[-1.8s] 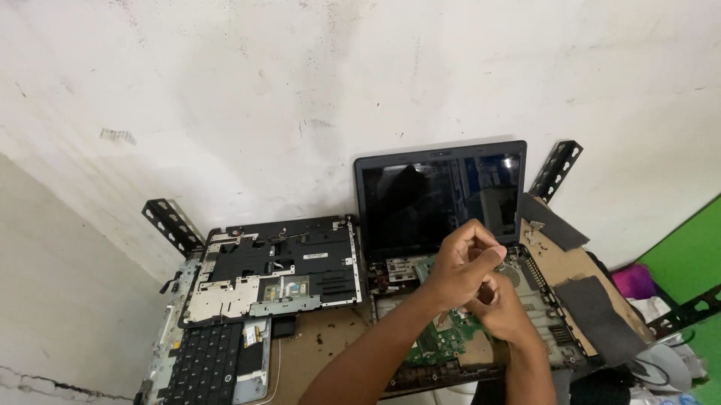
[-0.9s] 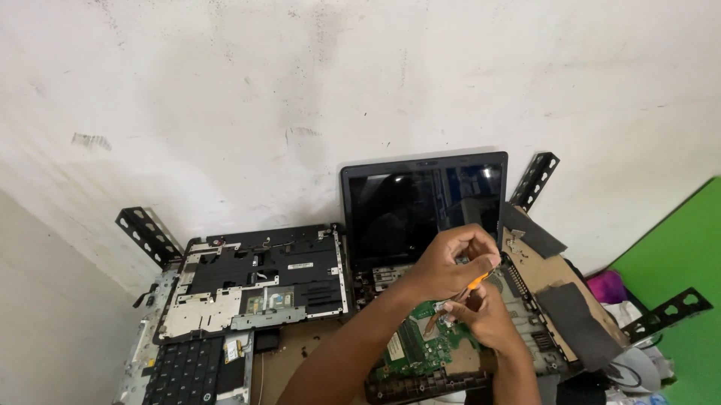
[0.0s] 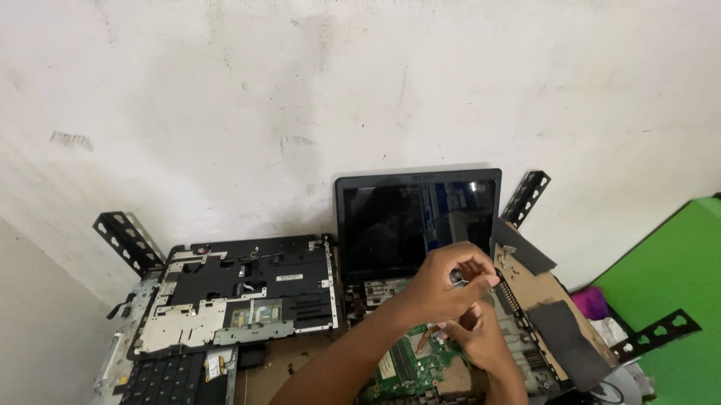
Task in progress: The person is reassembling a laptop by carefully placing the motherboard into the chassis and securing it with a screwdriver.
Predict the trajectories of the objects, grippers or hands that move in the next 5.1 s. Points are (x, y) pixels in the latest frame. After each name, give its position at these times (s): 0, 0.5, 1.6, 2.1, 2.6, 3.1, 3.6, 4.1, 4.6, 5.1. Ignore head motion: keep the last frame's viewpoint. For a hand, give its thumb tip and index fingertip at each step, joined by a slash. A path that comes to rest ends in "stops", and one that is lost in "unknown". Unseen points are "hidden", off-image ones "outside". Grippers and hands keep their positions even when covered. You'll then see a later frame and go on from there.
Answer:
orange-handled screwdriver: (473, 299) (473, 293) (473, 291) (474, 291) (479, 288) (482, 303) (485, 299) (486, 296) (492, 297) (487, 307)
left hand: (494, 277)/(493, 278) (500, 286)/(484, 284) (491, 277)/(490, 274) (491, 281)/(489, 277) (495, 279)/(491, 274) (509, 283)/(503, 282) (494, 281)/(516, 289) (513, 285)/(506, 280) (514, 277)/(518, 279) (512, 286)/(502, 283)
right hand: (438, 316)/(444, 331) (437, 317)/(444, 323) (438, 316)/(451, 319) (438, 316)/(450, 318) (449, 317)/(454, 300) (453, 310)/(459, 310) (458, 309)/(454, 308) (469, 292)/(454, 295) (455, 314)/(461, 316) (451, 318)/(454, 313)

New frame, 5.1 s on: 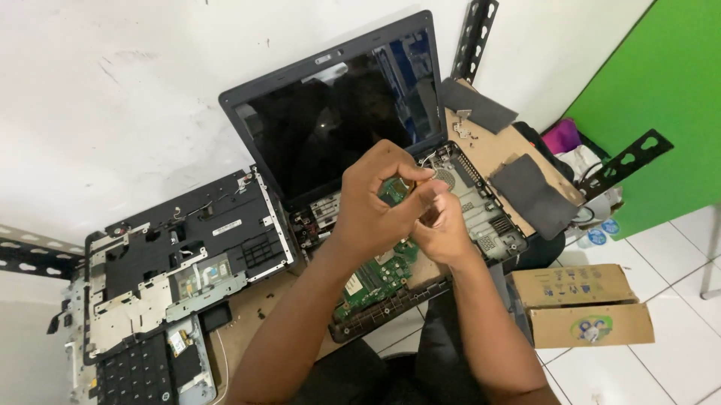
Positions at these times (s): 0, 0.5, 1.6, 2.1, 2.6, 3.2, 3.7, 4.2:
orange-handled screwdriver: (428, 200) (420, 202) (414, 200) (413, 207) (421, 207) (413, 195) (422, 204) (418, 203)
green laptop motherboard: (383, 256) (383, 256) (387, 248) (383, 244) (385, 254) (383, 282) stops
left hand: (439, 177)/(427, 176) (427, 184)/(431, 178) (383, 235)/(352, 215) (380, 233)/(342, 203) (386, 247)/(364, 224) (381, 228)/(372, 207) (430, 208)/(422, 195) (438, 214)/(427, 202)
right hand: (401, 217)/(405, 210) (399, 216)/(403, 210) (399, 210)/(416, 215) (401, 226)/(405, 223) (407, 228)/(417, 234) (391, 220)/(403, 215) (406, 218)/(417, 234) (410, 224)/(418, 227)

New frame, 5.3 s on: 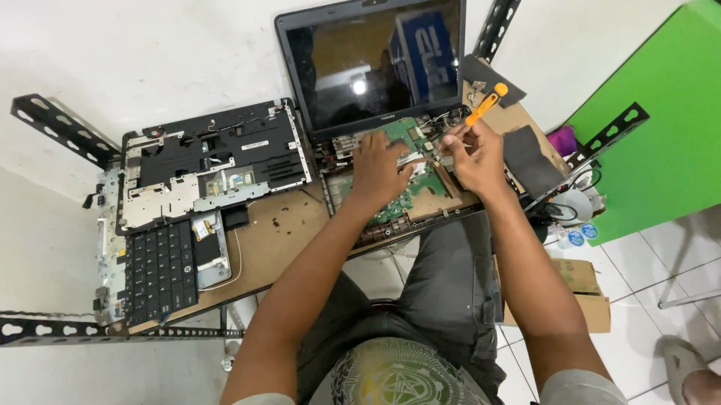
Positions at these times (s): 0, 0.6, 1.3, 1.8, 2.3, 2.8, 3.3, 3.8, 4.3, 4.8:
orange-handled screwdriver: (472, 118) (468, 119) (458, 115) (456, 115) (466, 116) (457, 119) (455, 118) (451, 113) (449, 122) (456, 126)
left hand: (410, 166)/(403, 154) (414, 164)/(410, 159) (466, 114)/(467, 93) (475, 106)/(476, 97) (476, 111)/(486, 88) (480, 112)/(484, 107) (487, 108)/(462, 112) (466, 98)/(459, 106) (467, 109)/(463, 104) (475, 118)/(470, 110)
right hand: (449, 133)/(454, 138) (443, 135)/(451, 145) (452, 141)/(448, 146) (448, 145)/(448, 148) (455, 152)/(469, 152) (449, 152)/(454, 148) (446, 153)/(456, 155) (442, 152)/(452, 155) (446, 144)/(452, 157) (441, 150)/(450, 156)

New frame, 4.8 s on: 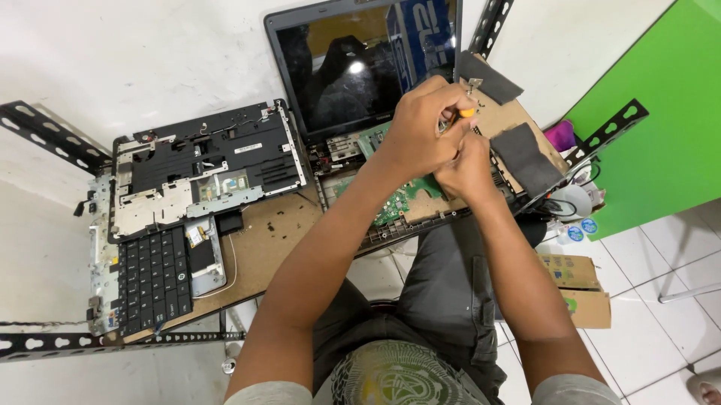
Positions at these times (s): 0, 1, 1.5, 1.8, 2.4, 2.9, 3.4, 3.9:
orange-handled screwdriver: (453, 126) (510, 95) (531, 95) (532, 98) (561, 99) (558, 104) (445, 104) (429, 119)
green laptop motherboard: (402, 183) (401, 172) (405, 169) (410, 166) (430, 167) (448, 170) stops
left hand: (472, 118)/(467, 110) (407, 209)/(381, 154) (404, 204)/(377, 146) (411, 200)/(383, 140) (425, 162)/(404, 134) (451, 170)/(426, 142) (434, 166)/(413, 136) (420, 157)/(419, 149)
right hand: (439, 149)/(448, 155) (476, 108)/(484, 110) (498, 104)/(504, 107) (500, 107)/(505, 109) (526, 100)/(534, 99) (527, 103)/(533, 106) (455, 132)/(451, 123) (442, 134)/(438, 126)

